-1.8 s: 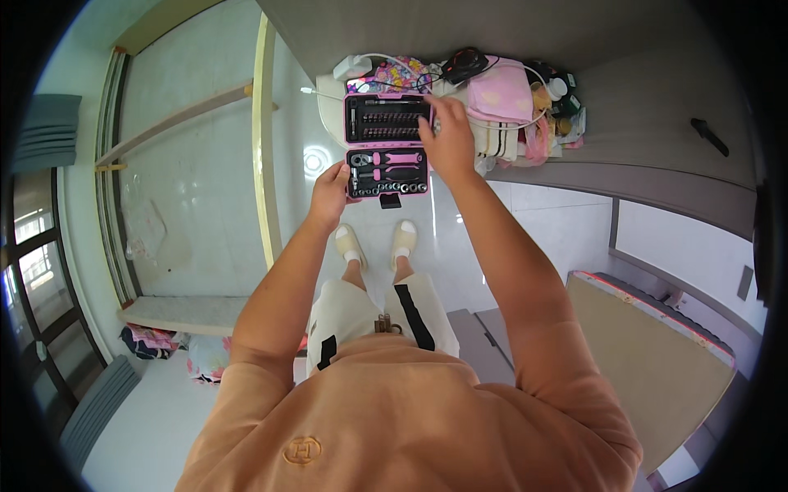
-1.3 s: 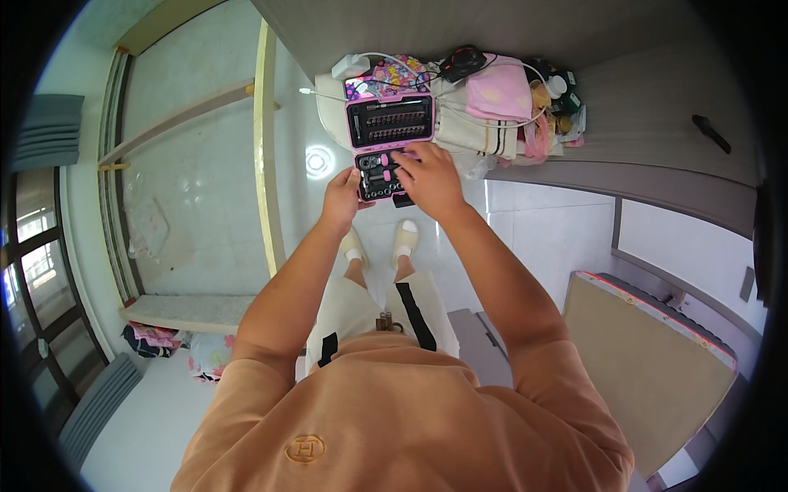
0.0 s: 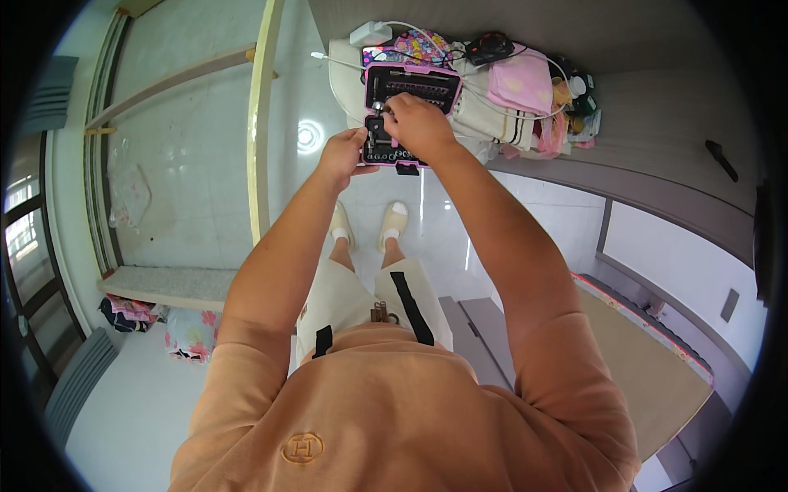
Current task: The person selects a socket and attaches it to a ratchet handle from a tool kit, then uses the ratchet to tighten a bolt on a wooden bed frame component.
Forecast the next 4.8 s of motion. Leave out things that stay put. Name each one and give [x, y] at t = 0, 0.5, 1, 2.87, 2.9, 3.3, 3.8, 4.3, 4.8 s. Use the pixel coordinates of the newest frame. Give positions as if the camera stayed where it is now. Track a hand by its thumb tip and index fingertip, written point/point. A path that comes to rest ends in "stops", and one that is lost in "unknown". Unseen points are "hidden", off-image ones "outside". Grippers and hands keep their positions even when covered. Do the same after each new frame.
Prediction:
pink and black tool case: [408, 112] [405, 117] [404, 116] [404, 116] [403, 117] [403, 115] [401, 116] [403, 118] [402, 129]
pink and black ratchet handle: [387, 111] [465, 103] [464, 90] [501, 110] [502, 109] [514, 84] [480, 84] [498, 95] [495, 147]
small metal bit: hidden hidden hidden [445, 108] [448, 105] [476, 77] hidden hidden hidden
left hand: [364, 130]/[372, 135] [360, 132]/[368, 137] [372, 139]/[350, 98] [371, 139]/[351, 100] [371, 139]/[350, 100] [370, 133]/[350, 126] [369, 132]/[362, 142] [367, 126]/[369, 139] [358, 105]/[376, 129]
right hand: [388, 116]/[391, 109] [441, 104]/[448, 104] [438, 97]/[443, 88] [449, 114]/[454, 103] [450, 113]/[456, 102] [478, 86]/[480, 83] [453, 92]/[452, 86] [462, 98]/[461, 92] [461, 148]/[457, 141]

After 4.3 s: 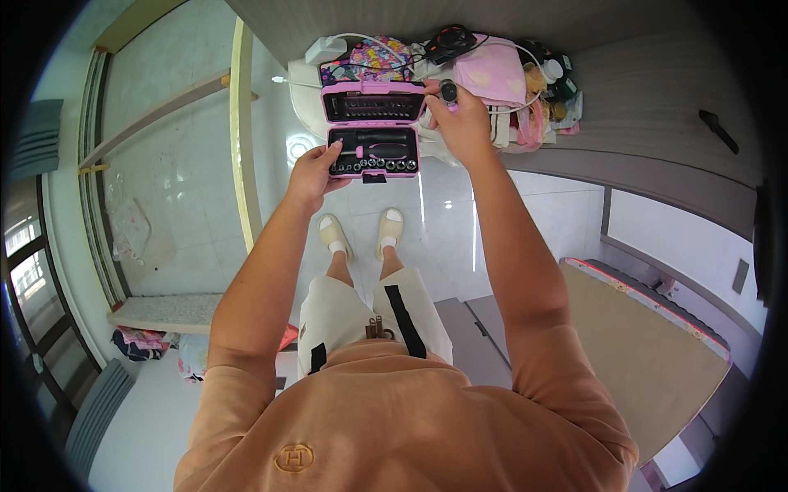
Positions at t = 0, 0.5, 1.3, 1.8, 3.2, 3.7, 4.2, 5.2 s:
pink and black ratchet handle: [449, 96] [453, 154] [428, 165] [449, 182] [143, 288] [113, 340] [103, 339] [65, 238]
small metal bit: hidden hidden hidden [404, 172] [111, 311] [82, 332] [81, 338] [55, 246]
left hand: [338, 142]/[344, 154] [323, 123]/[348, 144] [338, 129]/[328, 129] [390, 183]/[390, 164] [111, 326]/[107, 306] [85, 343]/[81, 327] [82, 345]/[80, 334] [53, 252]/[65, 248]
right hand: [428, 100]/[427, 94] [433, 153]/[429, 147] [418, 139]/[415, 142] [413, 179]/[413, 164] [137, 315]/[137, 274] [97, 341]/[93, 320] [94, 345]/[93, 331] [55, 245]/[61, 246]

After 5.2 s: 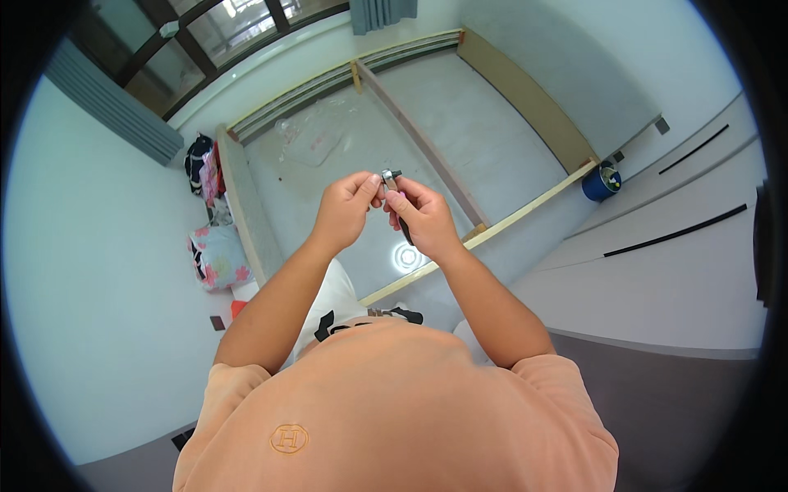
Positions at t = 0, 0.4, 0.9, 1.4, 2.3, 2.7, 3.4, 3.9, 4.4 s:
pink and black ratchet handle: [399, 208] [453, 196] [489, 174] [495, 99] [477, 40] [533, 52] [592, 102] [584, 92] [585, 93]
small metal bit: [380, 178] [441, 160] [478, 113] [498, 87] [470, 28] [527, 54] [603, 107] hidden hidden
left hand: [375, 179]/[380, 196] [438, 157]/[436, 173] [493, 144]/[484, 157] [500, 82]/[491, 92] [468, 24]/[466, 35] [530, 40]/[525, 43] [605, 105]/[597, 104] [597, 96]/[590, 97] [597, 101]/[590, 99]
right hand: [390, 193]/[382, 189] [447, 175]/[436, 175] [493, 152]/[484, 159] [496, 88]/[496, 92] [475, 29]/[469, 32] [536, 43]/[529, 45] [603, 103]/[598, 105] [596, 96]/[589, 95] [596, 99]/[590, 98]

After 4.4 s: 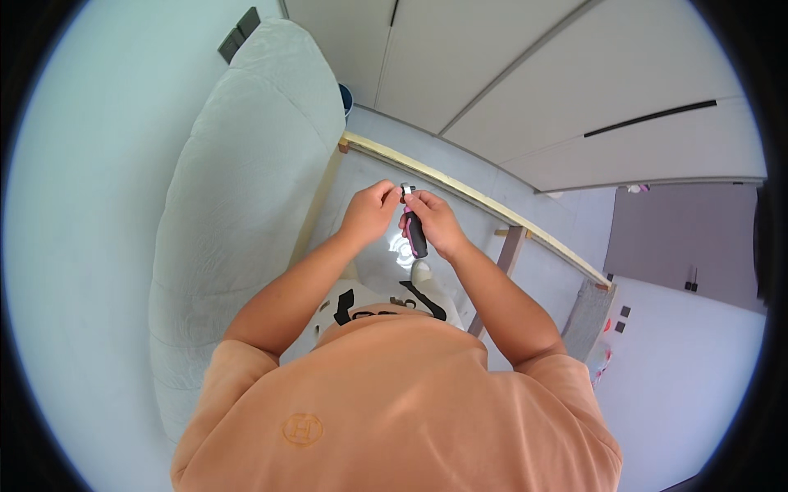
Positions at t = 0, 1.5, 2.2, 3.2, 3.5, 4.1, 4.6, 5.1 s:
pink and black ratchet handle: [412, 223] [421, 231] [376, 231] [390, 250] [375, 251] [382, 218] [355, 170] [343, 157]
small metal bit: hidden hidden [358, 198] hidden hidden hidden [355, 152] [347, 142]
left hand: [395, 189]/[390, 204] [403, 196]/[401, 216] [355, 200]/[362, 211] [346, 219]/[357, 218] [337, 219]/[349, 218] [325, 215]/[330, 216] [341, 177]/[338, 168] [334, 167]/[333, 162]
right hand: [408, 195]/[403, 206] [413, 211]/[409, 211] [378, 210]/[378, 199] [386, 219]/[366, 220] [375, 221]/[352, 215] [388, 197]/[373, 197] [356, 158]/[352, 162] [346, 145]/[343, 151]

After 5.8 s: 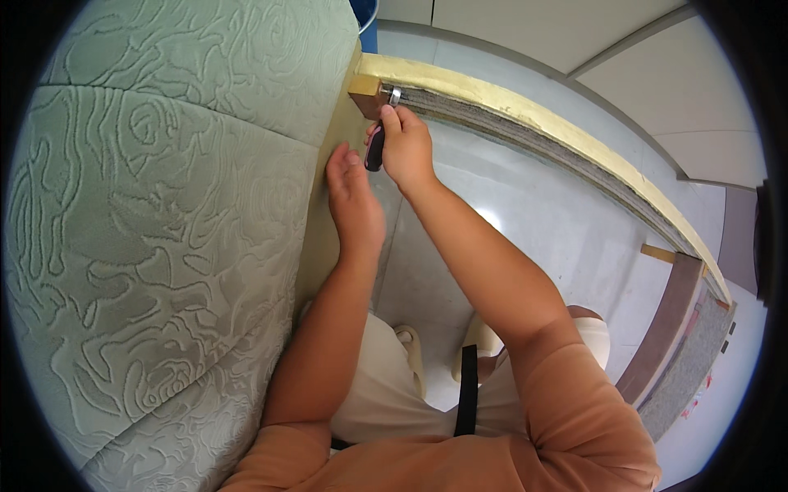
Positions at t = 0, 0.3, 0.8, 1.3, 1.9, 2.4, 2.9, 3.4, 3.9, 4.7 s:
pink and black ratchet handle: [382, 132] [384, 132] [382, 131] [390, 119] [383, 129] [402, 147] [378, 119] [376, 122] [375, 131] [474, 201]
small metal bit: [385, 93] [386, 92] [388, 90] [384, 87] [383, 92] [394, 106] [372, 89] [372, 90] [376, 89] [467, 135]
left hand: [350, 157]/[346, 144] [351, 156]/[344, 141] [341, 155]/[343, 137] [343, 154]/[342, 138] [335, 151]/[332, 132] [369, 149]/[341, 100] [364, 146]/[349, 89] [361, 147]/[351, 87] [363, 149]/[350, 89] [438, 171]/[411, 118]
right hand: [383, 107]/[373, 122] [384, 106]/[381, 122] [382, 102]/[379, 127] [385, 107]/[392, 115] [381, 109]/[381, 124] [404, 121]/[394, 135] [377, 109]/[373, 116] [377, 109]/[374, 115] [376, 102]/[376, 124] [479, 162]/[466, 184]

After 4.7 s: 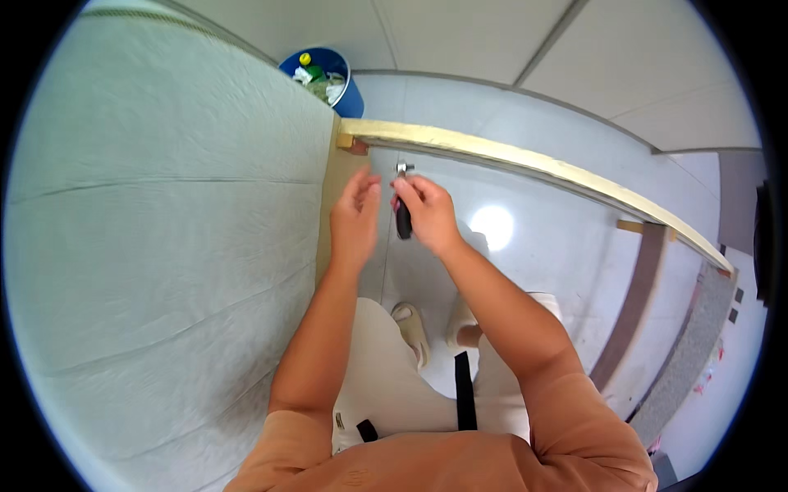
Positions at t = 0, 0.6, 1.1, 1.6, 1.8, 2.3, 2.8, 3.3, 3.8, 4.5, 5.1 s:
small metal bit: [394, 167] [717, 231] hidden hidden hidden hidden hidden hidden hidden hidden hidden

